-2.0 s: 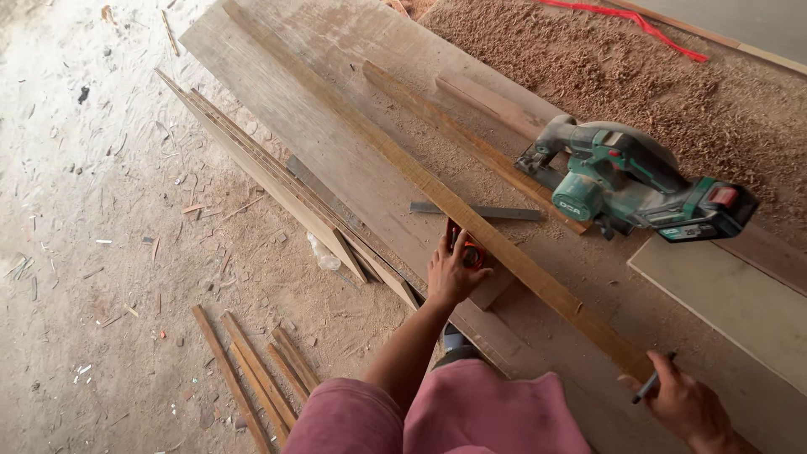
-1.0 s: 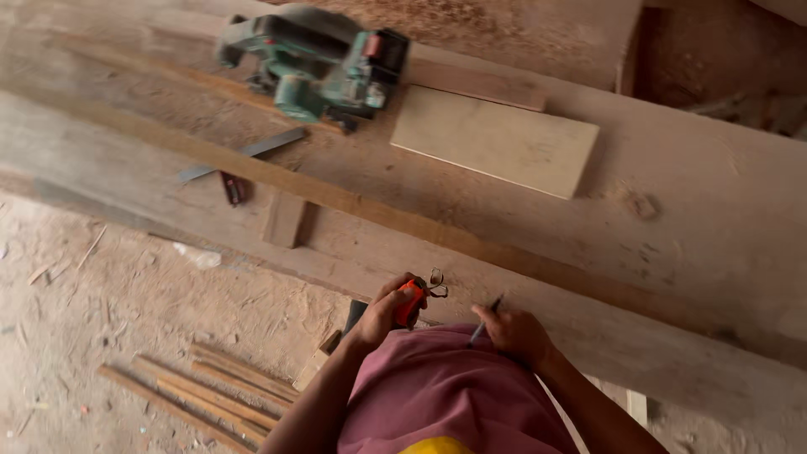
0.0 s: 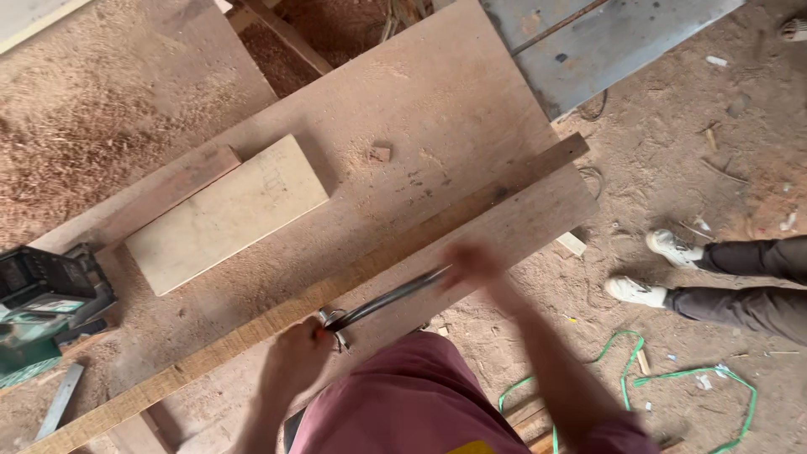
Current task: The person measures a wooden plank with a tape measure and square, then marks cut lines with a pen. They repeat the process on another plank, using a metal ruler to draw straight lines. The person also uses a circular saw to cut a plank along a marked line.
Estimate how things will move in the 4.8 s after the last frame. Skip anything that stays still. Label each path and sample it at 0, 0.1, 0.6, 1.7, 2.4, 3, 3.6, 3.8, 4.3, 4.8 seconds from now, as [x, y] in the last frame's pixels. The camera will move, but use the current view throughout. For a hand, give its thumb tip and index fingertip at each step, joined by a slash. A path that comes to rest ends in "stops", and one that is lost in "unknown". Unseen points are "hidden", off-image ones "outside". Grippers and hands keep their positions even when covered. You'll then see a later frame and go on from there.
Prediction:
orange tape measure: [323, 333] [288, 336] [290, 317] [300, 313] [301, 316] [274, 330] [242, 345] [221, 357] stops
long narrow wooden plank: [208, 359] [208, 359] [208, 359] [210, 363] [207, 365] [191, 377] [161, 392] [135, 409] [127, 417] [148, 409]
left hand: [327, 335]/[327, 344] [301, 332]/[301, 340] [298, 312]/[294, 331] [312, 307]/[301, 324] [309, 311]/[277, 327] [285, 324]/[261, 325] [252, 344]/[235, 344] [231, 354]/[212, 353] [221, 361]/[200, 361] [225, 356]/[195, 354]
right hand: [445, 266]/[448, 270] [535, 202]/[535, 213] [586, 133]/[586, 135] [574, 152]/[575, 152] [573, 160]/[579, 164] [567, 162]/[570, 165] [541, 169]/[549, 175] [519, 178]/[529, 182] [501, 178]/[510, 180] [438, 216]/[453, 199]

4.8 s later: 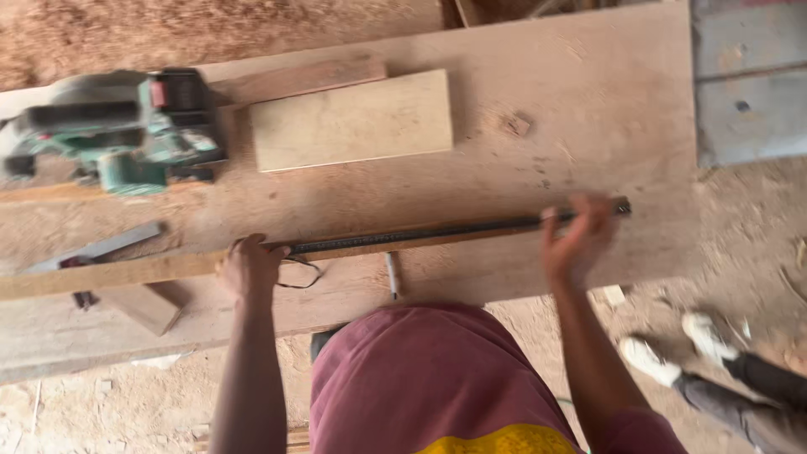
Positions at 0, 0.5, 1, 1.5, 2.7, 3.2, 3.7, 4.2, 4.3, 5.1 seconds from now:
orange tape measure: [277, 250] [284, 245] hidden hidden [318, 256] [284, 257] [280, 259] [282, 260] [282, 261] [233, 268]
red and steel combination square: [91, 256] [91, 256] [91, 256] [95, 252] [292, 280] [573, 169] [538, 123] stops
left hand: [287, 250]/[261, 237] [274, 243]/[267, 239] [290, 240]/[270, 231] [308, 252]/[295, 237] [311, 254]/[305, 247] [295, 257]/[282, 254] [290, 258]/[276, 249] [292, 258]/[279, 250] [291, 258]/[277, 249] [244, 267]/[227, 255]
right hand: [545, 210]/[570, 200] [215, 223]/[218, 215] [144, 246]/[132, 222] [120, 241]/[139, 216] [348, 280]/[375, 282] [573, 220]/[582, 244] [558, 171]/[586, 166] [467, 262]/[456, 235] [470, 261]/[456, 237] [530, 242]/[509, 227]

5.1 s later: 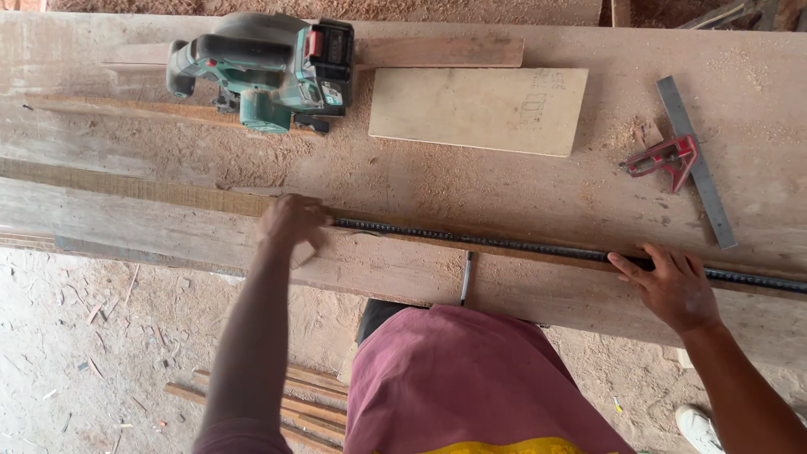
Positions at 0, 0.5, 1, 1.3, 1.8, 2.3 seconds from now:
orange tape measure: [322, 219] [254, 204] [234, 197] [241, 199] [236, 197] [233, 198]
left hand: [331, 221]/[319, 206] [269, 207]/[251, 174] [246, 203]/[236, 195] [248, 203]/[239, 197] [248, 199]/[228, 185] [246, 199]/[237, 192]
right hand: [625, 278]/[607, 255] [633, 287]/[622, 255] [622, 291]/[628, 245] [599, 287]/[648, 239] [609, 283]/[651, 237] [613, 280]/[667, 253]

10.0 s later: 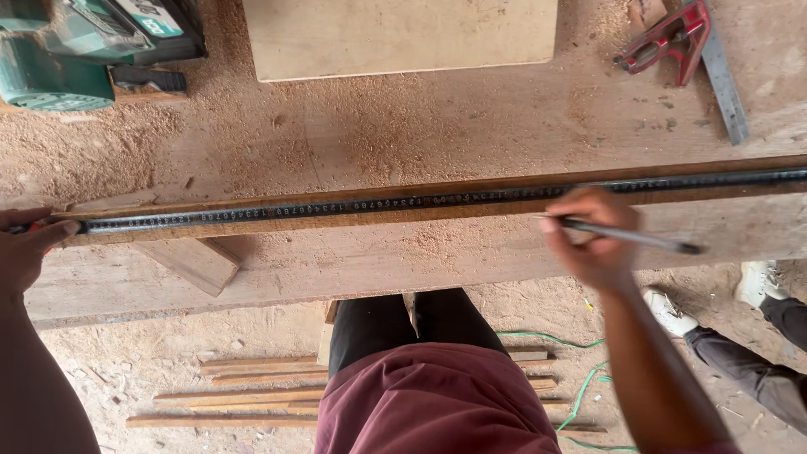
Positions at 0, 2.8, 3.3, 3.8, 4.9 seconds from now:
orange tape measure: [32, 228] hidden hidden [55, 234] [65, 218]
grey pen with black cap: [622, 235] [556, 239] [552, 240] [603, 163] hidden
right hand: [553, 220]/[563, 215] [497, 222]/[510, 219] [496, 220]/[511, 220] [554, 179]/[564, 184] [511, 243]/[488, 245]

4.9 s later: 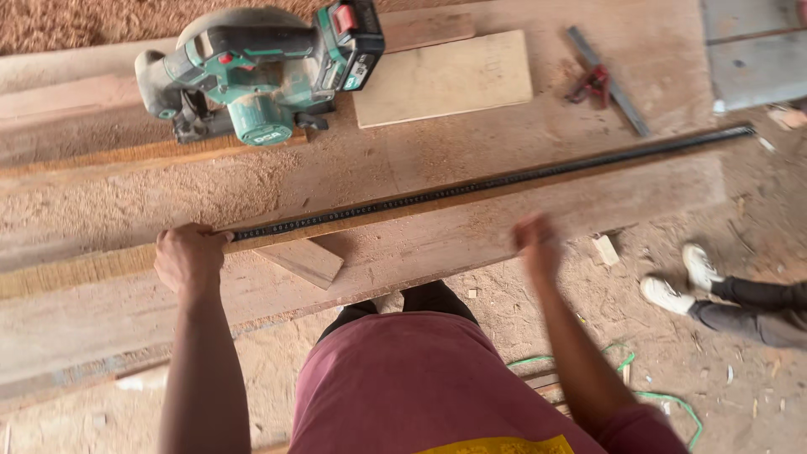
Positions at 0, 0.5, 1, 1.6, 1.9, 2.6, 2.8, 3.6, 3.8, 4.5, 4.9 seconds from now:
orange tape measure: [217, 238] [293, 248] [246, 319] [413, 272] [493, 223] [453, 131] [443, 133] [450, 150] stops
grey pen with black cap: hidden [530, 264] [525, 259] [517, 252] [560, 208] hidden hidden [630, 190] [598, 246] [606, 165] [609, 164]
red and steel combination square: [600, 82] [600, 82] [600, 82] [600, 82] [600, 82] [591, 77] [569, 87] [634, 137] [601, 204] [601, 197] [587, 203]
left hand: [226, 237]/[213, 234] [298, 245]/[292, 247] [267, 309]/[266, 302] [403, 254]/[410, 248] [483, 206]/[482, 196] [452, 112]/[436, 128] [446, 118]/[412, 110] [632, 187]/[654, 106] [603, 223]/[606, 165] [582, 226]/[584, 181] [573, 233]/[567, 188]
right hand: [533, 213]/[514, 224] [512, 236]/[503, 236] [567, 236]/[550, 231] [488, 231]/[482, 231] [544, 182]/[541, 167] [584, 121]/[594, 106] [579, 127]/[597, 90] [620, 184]/[615, 182] [591, 244]/[586, 243] [601, 172]/[604, 152] [597, 173]/[603, 164]

